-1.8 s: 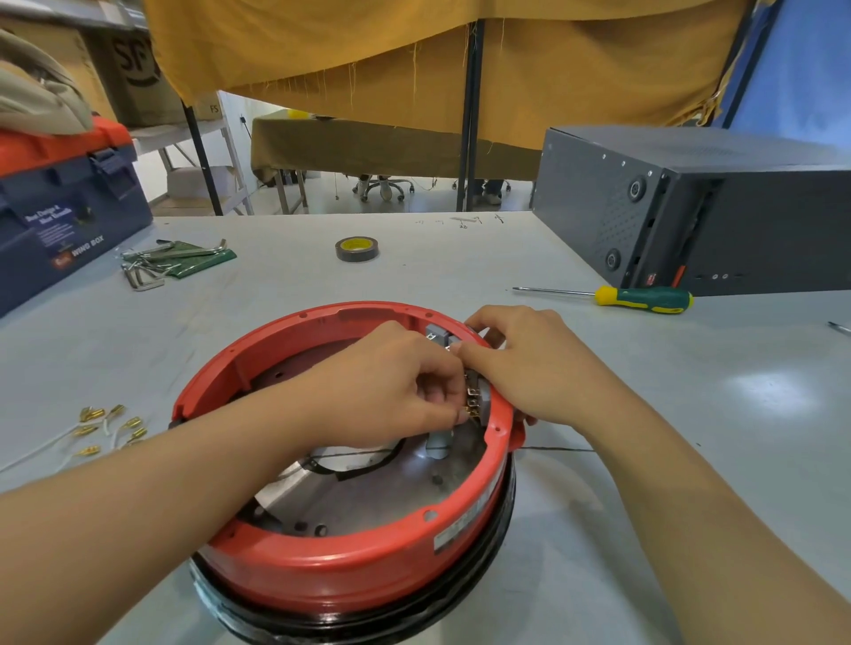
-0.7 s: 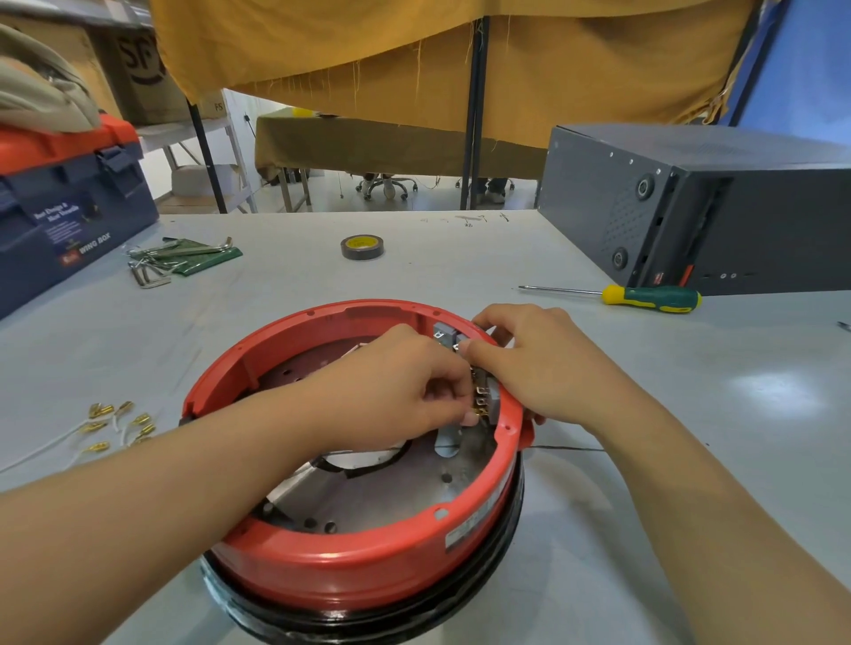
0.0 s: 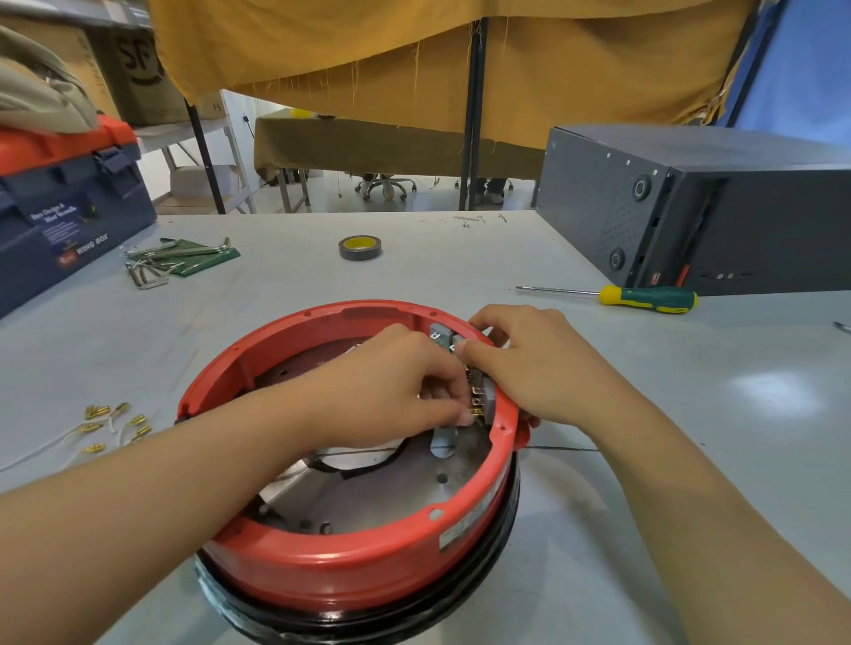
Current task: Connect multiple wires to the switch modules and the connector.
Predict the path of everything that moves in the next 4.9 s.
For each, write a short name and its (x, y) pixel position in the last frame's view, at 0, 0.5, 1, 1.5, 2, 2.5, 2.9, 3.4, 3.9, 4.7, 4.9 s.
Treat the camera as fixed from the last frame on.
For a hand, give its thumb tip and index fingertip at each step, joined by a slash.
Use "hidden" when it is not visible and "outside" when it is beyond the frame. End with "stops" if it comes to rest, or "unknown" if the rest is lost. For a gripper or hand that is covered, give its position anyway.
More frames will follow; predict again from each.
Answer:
round red and black appliance base: (352, 457) (354, 459) (354, 458) (355, 458) (357, 458) (355, 456) (355, 456) (354, 454) (362, 458) (385, 443) (387, 444)
white wire with brass end terminals: (354, 452) (360, 448) (373, 437) (375, 447) (393, 436) (389, 426) (413, 424) (414, 423) (365, 440) stops
white jumper wire with several brass terminals: (118, 432) (118, 432) (118, 432) (118, 432) (118, 432) (118, 432) (118, 432) (118, 432) (100, 460) (71, 504) (64, 514)
left hand: (469, 410)/(466, 416) (457, 400)/(471, 409) (458, 399)/(461, 408) (463, 396)/(460, 406) (463, 396)/(457, 406) (457, 395)/(469, 400) (455, 400)/(464, 408) (461, 397)/(459, 402) (354, 326)/(370, 329) (144, 418)/(116, 432) (152, 416)/(129, 430)
right hand: (454, 333)/(454, 339) (453, 333)/(453, 334) (455, 332)/(456, 340) (455, 334)/(458, 342) (457, 333)/(459, 339) (459, 333)/(455, 342) (456, 331)/(454, 342) (454, 332)/(451, 345) (451, 334)/(446, 335) (449, 337)/(430, 330) (450, 336)/(431, 330)

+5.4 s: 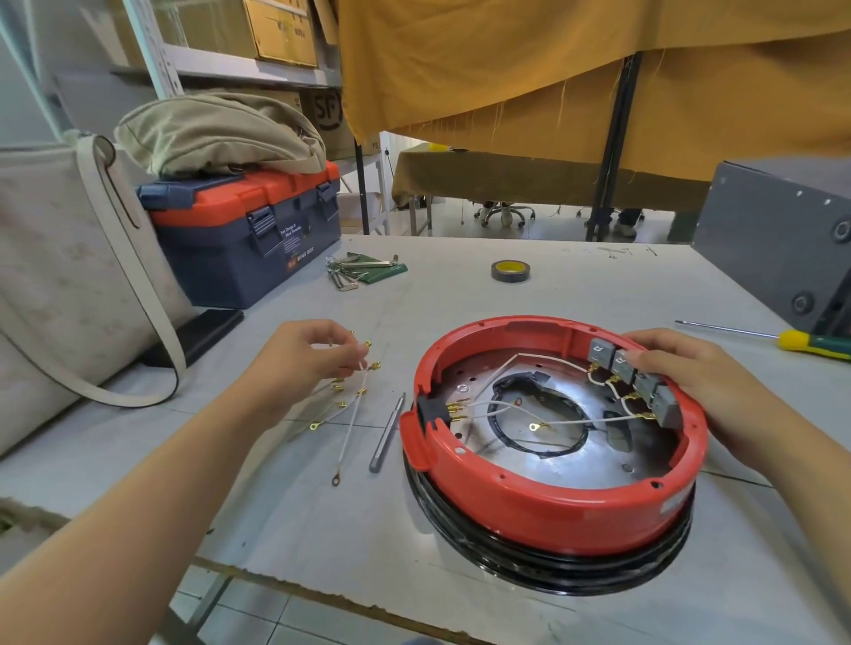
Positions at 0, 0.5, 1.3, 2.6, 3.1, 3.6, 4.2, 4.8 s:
round red and black appliance base: (553, 442) (554, 443) (536, 456) (539, 468) (535, 459) stops
white jumper wire with several brass terminals: (358, 399) (382, 375) (544, 389) (590, 440) (593, 437) (607, 441) stops
left hand: (367, 346)/(360, 354) (407, 328)/(391, 270) (565, 348)/(581, 347) (606, 397)/(618, 400) (614, 398)/(617, 400) (620, 396)/(628, 400) (625, 395)/(630, 401) (614, 389)/(630, 393)
right hand: (623, 355)/(607, 344) (624, 355)/(605, 347) (627, 355)/(616, 351) (622, 353)/(615, 353) (624, 350)/(621, 356) stops

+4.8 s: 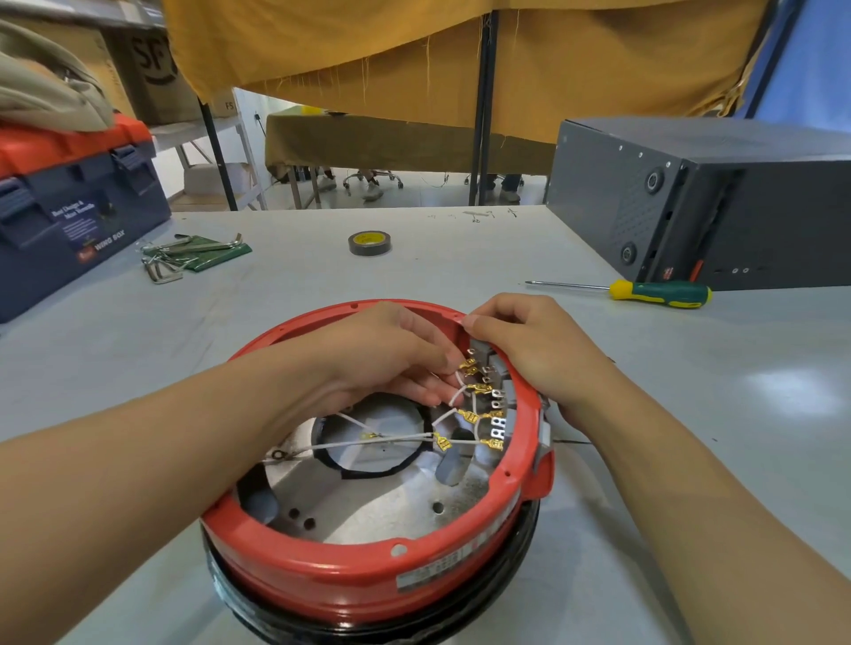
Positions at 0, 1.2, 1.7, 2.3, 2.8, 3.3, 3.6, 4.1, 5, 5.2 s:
left hand: (448, 369)/(461, 372) (460, 364)/(469, 376) (463, 366)/(466, 379) (458, 365)/(466, 377) (465, 358)/(456, 369) (484, 387)/(475, 390) (484, 384)/(473, 393) (480, 381)/(459, 389) (480, 377)/(468, 390) (482, 382)/(468, 391)
right hand: (460, 314)/(457, 330) (462, 315)/(459, 332) (463, 315)/(485, 334) (462, 315)/(465, 320) (464, 315)/(463, 324) (460, 318)/(479, 335) (466, 319)/(471, 341) stops

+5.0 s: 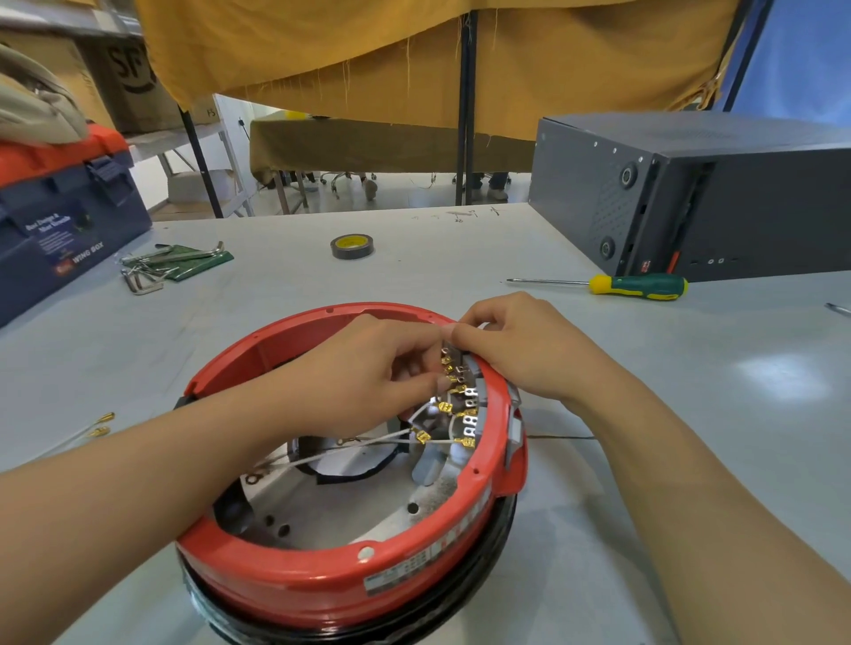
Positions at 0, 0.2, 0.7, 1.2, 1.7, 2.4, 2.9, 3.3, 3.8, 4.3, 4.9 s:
round red and black appliance base: (348, 461) (350, 462) (349, 462) (349, 461) (350, 462) (353, 462) (353, 462) (352, 461) (353, 454) (351, 446) (362, 438)
white jumper wire with several brass terminals: (412, 427) (415, 435) (422, 438) (425, 437) (425, 439) (435, 440) (435, 439) (436, 438) (435, 425) (431, 417) (431, 417)
left hand: (456, 376)/(442, 389) (458, 381)/(442, 391) (459, 381)/(438, 388) (441, 369)/(446, 388) (443, 373)/(452, 383) (445, 371)/(449, 380) (442, 372)/(451, 382) (443, 373)/(451, 383) (441, 360)/(444, 371) (250, 340)/(260, 339) (116, 453)/(149, 429)
right hand: (442, 319)/(447, 343) (443, 320)/(445, 343) (443, 322)/(444, 343) (441, 319)/(445, 343) (440, 318)/(444, 342) (444, 316)/(447, 343) (444, 315)/(455, 353) (441, 322)/(455, 342) (437, 315)/(445, 336) (430, 320)/(447, 332) (422, 322)/(435, 333)

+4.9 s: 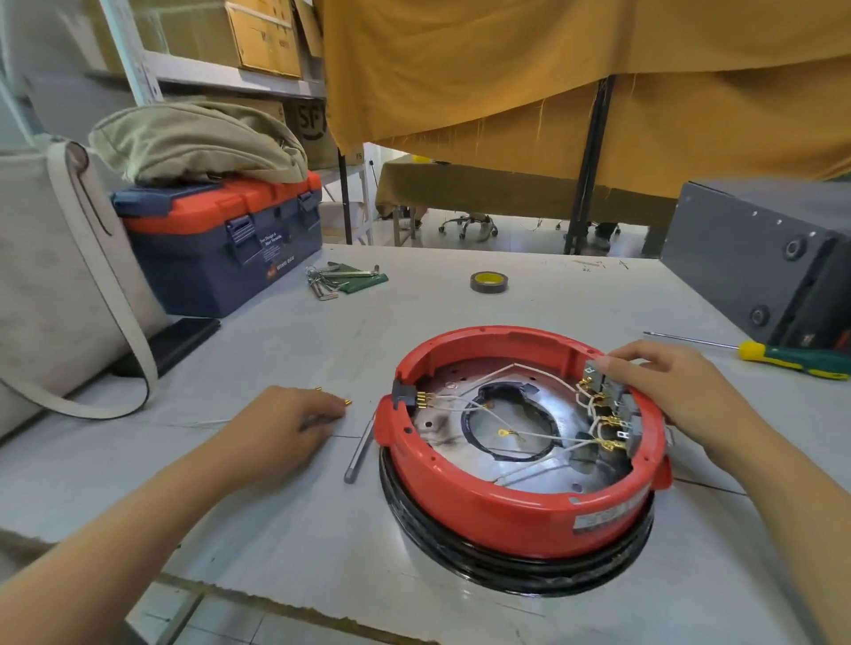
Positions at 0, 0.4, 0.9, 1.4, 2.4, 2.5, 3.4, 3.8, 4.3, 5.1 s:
round red and black appliance base: (520, 446) (519, 447) (512, 447) (511, 450) (506, 452) (506, 451) (505, 451) (504, 451) (503, 452) (508, 438)
white jumper wire with several brass terminals: (592, 438) (592, 438) (592, 438) (592, 438) (580, 436) (581, 436) (588, 437) (588, 437) (590, 440) (597, 421)
left hand: (333, 416)/(349, 404) (346, 410)/(348, 398) (347, 396)/(360, 401) (579, 384)/(591, 388) (605, 413)/(600, 418) (605, 412)/(598, 417) (594, 401)/(607, 416) (588, 404)/(605, 416) (596, 404)/(599, 419) (610, 414)/(617, 414)

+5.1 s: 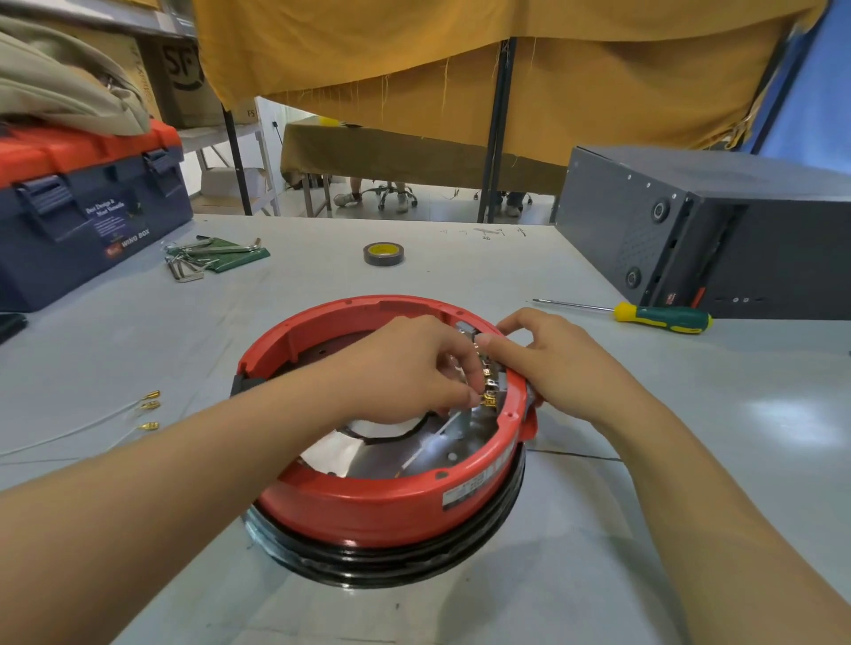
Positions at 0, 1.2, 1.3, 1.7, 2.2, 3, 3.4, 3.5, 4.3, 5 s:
white jumper wire with several brass terminals: (468, 403) (444, 417) (444, 417) (450, 415) (464, 402) (467, 401) stops
left hand: (480, 394)/(486, 393) (472, 388)/(476, 397) (475, 386)/(476, 396) (477, 387)/(477, 397) (466, 379)/(480, 390) (465, 379)/(475, 393) (467, 379)/(477, 392) (469, 379)/(477, 395) (456, 367)/(471, 374) (466, 368)/(473, 377)

